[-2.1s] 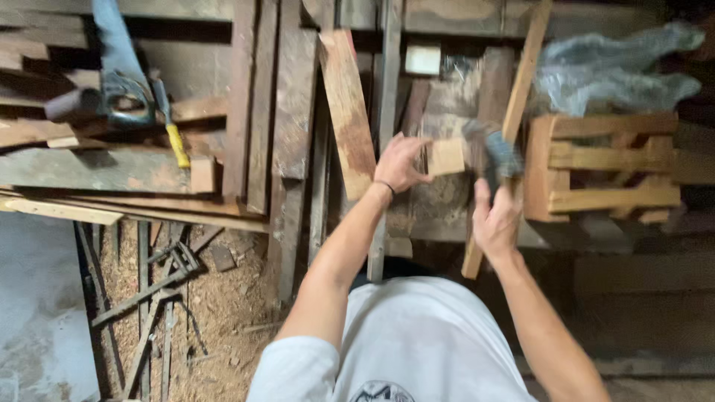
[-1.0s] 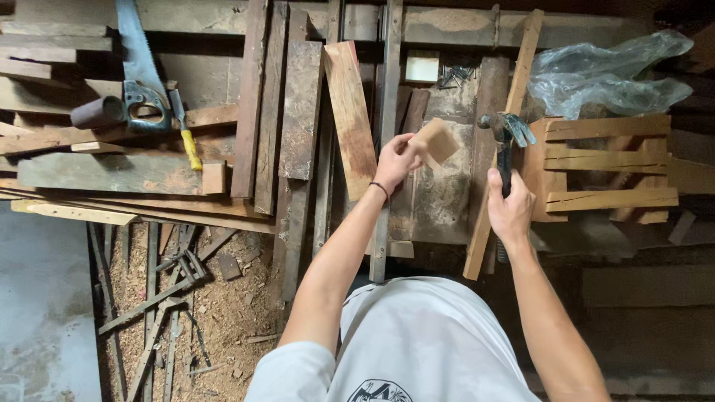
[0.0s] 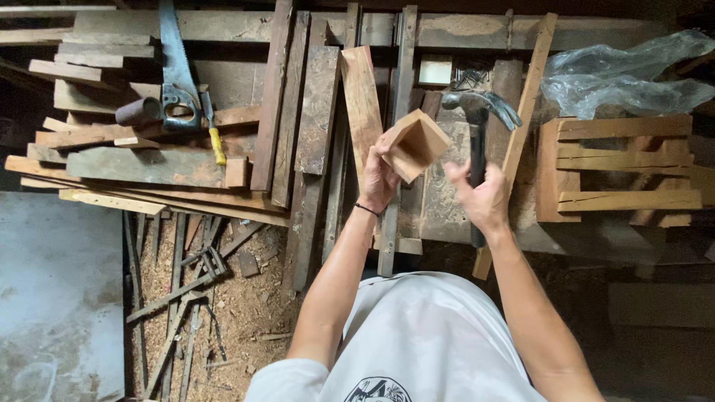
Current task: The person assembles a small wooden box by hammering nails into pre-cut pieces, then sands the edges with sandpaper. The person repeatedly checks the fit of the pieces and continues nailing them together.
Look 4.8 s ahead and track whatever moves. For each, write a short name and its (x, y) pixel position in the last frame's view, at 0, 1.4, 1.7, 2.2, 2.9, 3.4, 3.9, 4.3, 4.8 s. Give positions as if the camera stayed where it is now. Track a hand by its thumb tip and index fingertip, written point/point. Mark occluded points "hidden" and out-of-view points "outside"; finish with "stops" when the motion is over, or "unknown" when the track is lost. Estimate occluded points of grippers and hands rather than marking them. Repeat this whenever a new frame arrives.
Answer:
partly assembled small wooden box: (414, 145) (346, 165) (286, 188) (180, 202) (82, 194) (89, 182) (180, 163) (251, 165) (250, 172)
claw hammer with black handle: (477, 145) (411, 142) (334, 144) (256, 134) (237, 100) stops
roll of maroon sandpaper: (137, 112) (137, 112) (137, 112) (137, 112) (137, 112) (142, 122) (221, 148) (299, 174) (310, 161)
left hand: (386, 145)/(396, 128) (316, 181)/(329, 164) (263, 211)/(275, 194) (188, 221)/(176, 206) (100, 202)/(78, 203) (108, 192)/(74, 188) (192, 190)/(166, 159) (249, 201)/(239, 157) (246, 207)/(238, 163)
right hand: (449, 165)/(458, 182) (397, 161)/(412, 168) (340, 158)/(344, 151) (257, 147)/(261, 138) (113, 134)/(92, 115) (133, 136)/(119, 112) (194, 166)/(196, 147) (263, 190)/(278, 173) (283, 182)/(273, 166)

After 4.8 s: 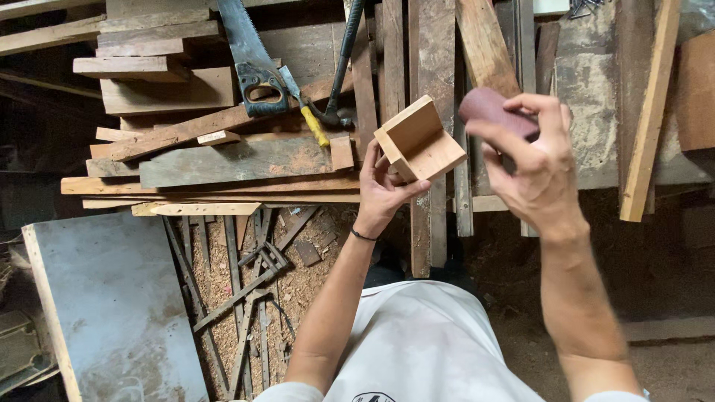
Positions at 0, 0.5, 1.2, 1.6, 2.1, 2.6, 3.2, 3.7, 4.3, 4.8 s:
partly assembled small wooden box: (419, 142) (417, 142) (407, 145) (404, 144) (391, 148) (381, 159) (382, 158) (373, 155) (368, 159) (335, 155)
roll of maroon sandpaper: (497, 116) (481, 130) (445, 148) (478, 136) (447, 150) (432, 174) (421, 169) (406, 166) (401, 167) (370, 163)
left hand: (425, 185)/(395, 134) (425, 186)/(392, 134) (421, 189)/(392, 140) (413, 186)/(380, 138) (410, 191)/(373, 144) (395, 198)/(364, 150) (394, 195)/(363, 149) (388, 193)/(358, 146) (382, 197)/(351, 151) (356, 199)/(319, 156)
right hand: (483, 145)/(481, 125) (467, 148)/(492, 116) (443, 170)/(442, 146) (474, 155)/(482, 127) (434, 178)/(440, 145) (435, 190)/(427, 171) (417, 201)/(403, 183) (407, 193)/(389, 182) (403, 192)/(387, 184) (369, 194)/(350, 183)

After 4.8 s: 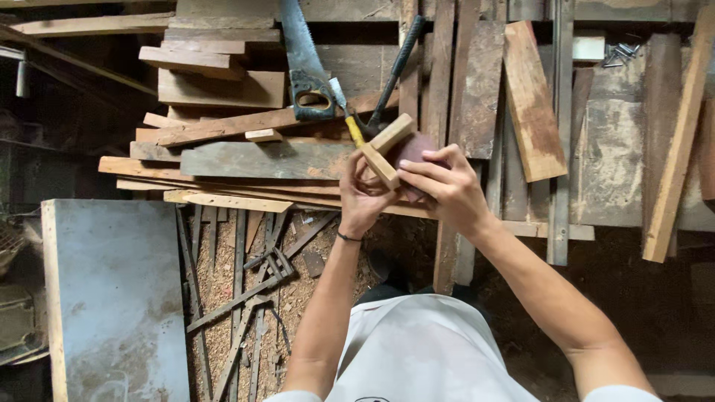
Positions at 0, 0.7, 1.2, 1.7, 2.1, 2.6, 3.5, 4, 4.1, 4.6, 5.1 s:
partly assembled small wooden box: (388, 148) (300, 158) (294, 157) (271, 127) (251, 102) (257, 95) (260, 85) (269, 89) stops
roll of maroon sandpaper: (416, 162) (367, 162) (313, 151) (295, 102) (268, 87) (262, 72) (268, 67) (265, 71) (269, 74) (280, 72) (286, 61)
left hand: (402, 192)/(372, 148) (259, 176)/(283, 147) (289, 167)/(292, 146) (254, 131)/(266, 121) (243, 106)/(251, 95) (248, 98)/(260, 90) (245, 85)/(260, 81) (257, 89)/(270, 86) (260, 90)/(274, 88) stops
right hand: (416, 188)/(403, 174) (358, 198)/(362, 165) (301, 165)/(308, 131) (281, 119)/(291, 87) (257, 100)/(267, 72) (261, 80)/(256, 50) (258, 85)/(254, 51) (266, 83)/(254, 55) (270, 87)/(255, 59) (277, 84)/(272, 59) (279, 60)/(287, 44)

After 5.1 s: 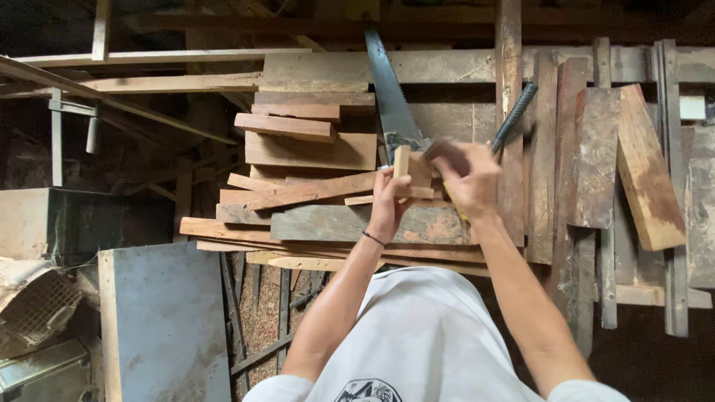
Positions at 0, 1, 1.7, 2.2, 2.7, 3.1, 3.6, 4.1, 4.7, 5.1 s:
partly assembled small wooden box: (412, 173) (409, 182) (409, 174) (403, 174) (396, 175) (397, 177) (405, 181) (406, 180) (405, 168) (410, 173)
roll of maroon sandpaper: (449, 159) (433, 175) (434, 162) (433, 168) (446, 168) (435, 166) (434, 153) (468, 148) (476, 154) (470, 154)
left hand: (404, 181)/(399, 169) (403, 177)/(408, 169) (406, 168)/(408, 161) (391, 171)/(396, 163) (376, 175)/(387, 168) (384, 177)/(389, 173) (394, 180)/(395, 172) (407, 213)/(392, 163) (406, 215)/(391, 169) (389, 209)/(409, 184)
right hand: (440, 156)/(455, 142) (424, 190)/(426, 159) (426, 171)/(436, 150) (424, 169)/(439, 153) (460, 159)/(450, 149) (426, 186)/(439, 138) (442, 161)/(441, 127) (446, 176)/(454, 147) (453, 178)/(459, 156) (463, 159)/(462, 149)

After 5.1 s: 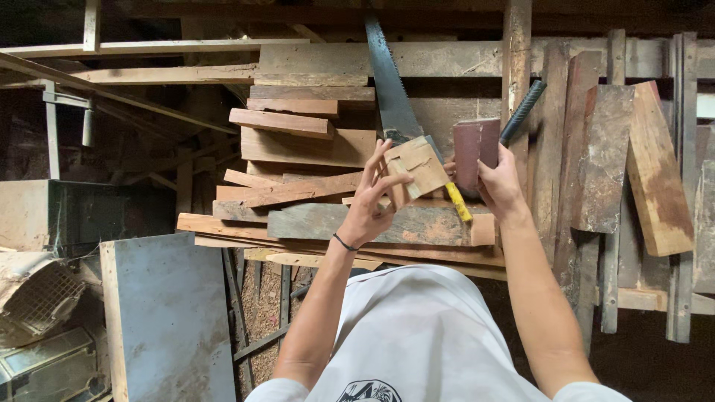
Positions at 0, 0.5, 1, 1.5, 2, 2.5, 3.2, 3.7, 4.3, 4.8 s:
partly assembled small wooden box: (412, 170) (400, 168) (405, 186) (407, 188) (390, 182) (353, 171) (321, 190) (359, 202) (351, 209) (342, 207)
roll of maroon sandpaper: (476, 153) (468, 148) (429, 148) (421, 146) (490, 131) (429, 189) (411, 198) stops
small square wooden panel: (347, 201) (347, 201) (347, 201) (347, 201) (347, 201) (347, 201) (350, 187) (368, 196) (339, 227) (329, 223)
left hand: (391, 207)/(412, 182) (384, 174)/(383, 157) (395, 178)/(388, 175) (398, 179)/(390, 177) (376, 177)/(377, 180) (341, 169)/(345, 166) (308, 198)/(308, 185) (347, 202)/(346, 190) (341, 198)/(334, 187) (333, 197)/(327, 192)
right hand: (467, 155)/(466, 145) (445, 168)/(459, 138) (412, 162)/(437, 125) (404, 176)/(430, 129) (466, 141)/(504, 117) (423, 189)/(444, 173) (369, 196)/(371, 186) (396, 191)/(402, 188) (366, 230)/(376, 201) (353, 232)/(363, 193)

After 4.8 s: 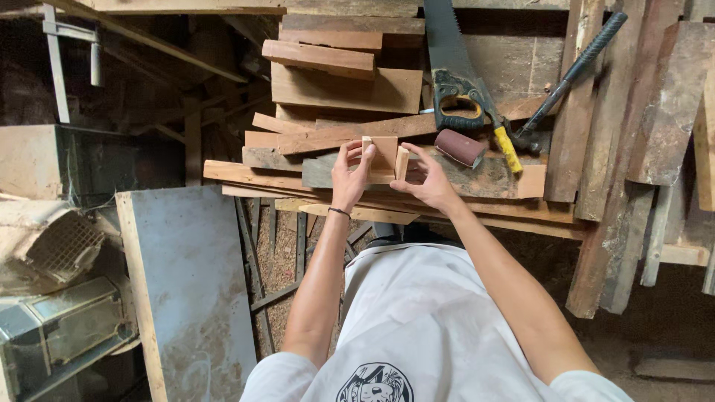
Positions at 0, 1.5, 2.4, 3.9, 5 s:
partly assembled small wooden box: (380, 160) (387, 143) (393, 147) (386, 134) (404, 134)
small square wooden panel: (402, 163) (430, 118) (413, 122) (409, 114) (435, 114)
left hand: (371, 149)/(362, 144) (377, 161)/(369, 125) (382, 157)/(376, 121) (379, 141)/(370, 121) (397, 144)/(387, 116)
right hand: (391, 187)/(403, 145) (434, 136)/(443, 96) (410, 146)/(411, 106) (414, 144)/(415, 112) (434, 140)/(433, 115)

